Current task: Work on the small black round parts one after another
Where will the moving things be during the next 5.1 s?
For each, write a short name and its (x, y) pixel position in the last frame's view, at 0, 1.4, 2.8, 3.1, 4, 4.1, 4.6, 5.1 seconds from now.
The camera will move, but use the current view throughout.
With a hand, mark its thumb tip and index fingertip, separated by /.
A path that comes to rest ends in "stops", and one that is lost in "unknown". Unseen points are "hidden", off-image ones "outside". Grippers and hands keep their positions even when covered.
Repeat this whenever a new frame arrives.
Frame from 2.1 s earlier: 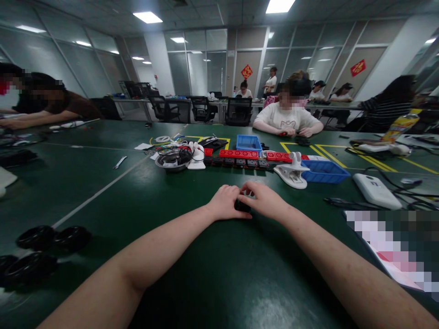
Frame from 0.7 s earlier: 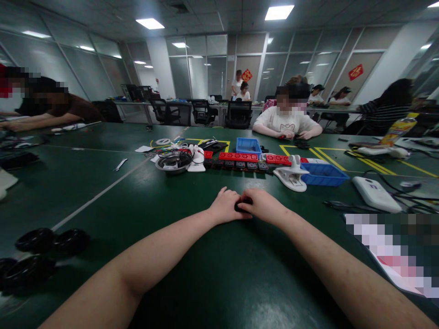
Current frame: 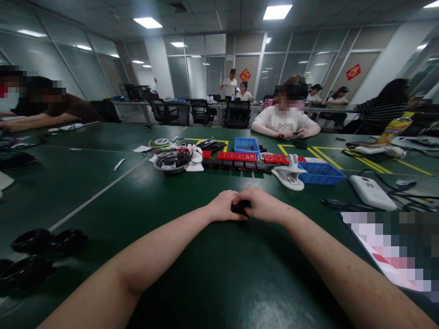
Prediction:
right hand: (247, 209)/(234, 207) (241, 203)/(237, 204) (239, 201)/(242, 200) (239, 205)/(242, 204) (242, 199)/(241, 198) (241, 203)/(243, 199) (242, 207)/(242, 203) (244, 206)/(237, 202)

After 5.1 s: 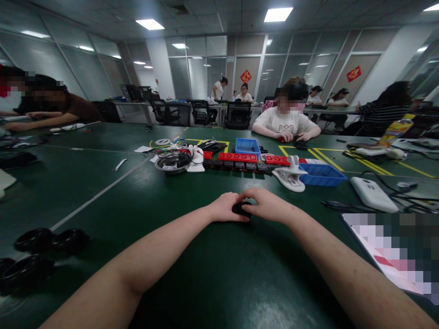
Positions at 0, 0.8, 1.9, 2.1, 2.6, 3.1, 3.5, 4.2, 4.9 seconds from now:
right hand: (245, 207)/(238, 203) (241, 208)/(243, 205) (240, 205)/(244, 205) (243, 207)/(241, 205) (250, 213)/(238, 212) (239, 204)/(244, 204) stops

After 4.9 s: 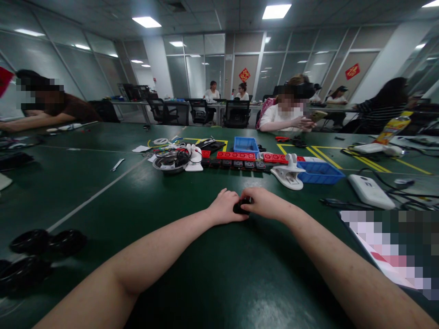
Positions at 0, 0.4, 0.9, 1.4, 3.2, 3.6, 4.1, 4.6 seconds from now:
black round plastic part: (241, 206) (240, 210) (240, 206) (239, 206) (84, 222) stops
left hand: (248, 218)/(243, 204) (242, 220)/(241, 211) (248, 221)/(243, 210) (245, 215)/(247, 204) (89, 222)/(92, 216) (208, 201)/(207, 188) (242, 204)/(243, 202) (159, 204)/(162, 196)
right hand: (244, 207)/(241, 203) (248, 211)/(236, 213) (240, 211)/(242, 206) (245, 192)/(246, 191) (248, 199)/(244, 191) (246, 203)/(241, 183) (252, 188)/(252, 176) (247, 194)/(245, 186)

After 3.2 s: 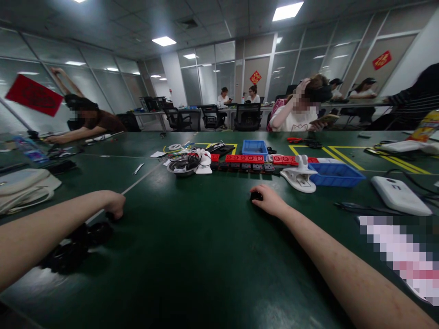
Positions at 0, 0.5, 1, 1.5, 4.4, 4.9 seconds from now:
small black round insert: (256, 196) (252, 197) (263, 188) (258, 195) hidden (256, 197)
left hand: (116, 216)/(118, 211) (215, 201)/(214, 190) (248, 205)/(249, 203) (171, 204)/(174, 196) unknown
right hand: (254, 201)/(250, 193) (252, 204)/(247, 184) (258, 190)/(258, 178) (254, 196)/(251, 188) (253, 198)/(250, 197) (253, 198)/(250, 197)

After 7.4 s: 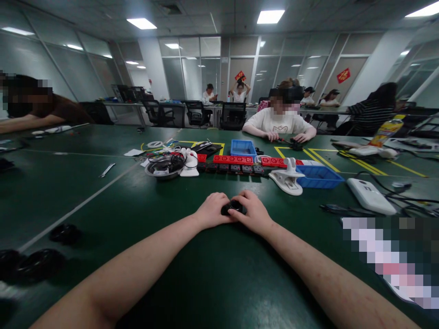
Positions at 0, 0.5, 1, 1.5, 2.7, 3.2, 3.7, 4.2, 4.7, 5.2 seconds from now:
left hand: (237, 219)/(230, 208) (234, 220)/(233, 208) (232, 222)/(233, 211) (237, 224)/(231, 208) (237, 214)/(229, 204) (236, 216)/(229, 206) (234, 215)/(235, 200) (235, 218)/(231, 198) (234, 217)/(231, 206) (230, 224)/(234, 206)
right hand: (229, 210)/(230, 203) (236, 213)/(225, 205) (240, 216)/(228, 218) (227, 209)/(231, 196) (231, 205)/(232, 191) (228, 203)/(234, 200) (235, 203)/(229, 191) (227, 205)/(231, 191) (228, 205)/(227, 200) (228, 210)/(221, 202)

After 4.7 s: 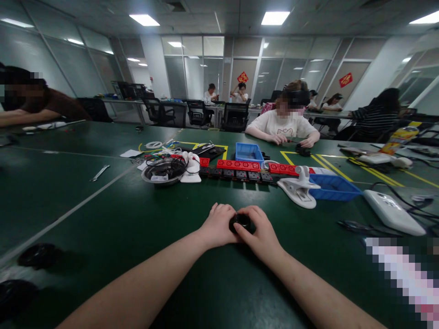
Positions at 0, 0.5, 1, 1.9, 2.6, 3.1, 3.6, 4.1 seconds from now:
left hand: (242, 237)/(239, 222) (238, 245)/(242, 223) (239, 238)/(235, 223) (243, 247)/(239, 221) (241, 241)/(240, 224) (246, 250)/(238, 220) (244, 241)/(241, 222) (243, 246)/(245, 223)
right hand: (237, 225)/(236, 217) (239, 233)/(230, 222) (236, 226)/(239, 218) (236, 225)/(240, 215) (246, 227)/(230, 221) (239, 222)/(244, 205) (243, 224)/(230, 217) (237, 227)/(229, 216)

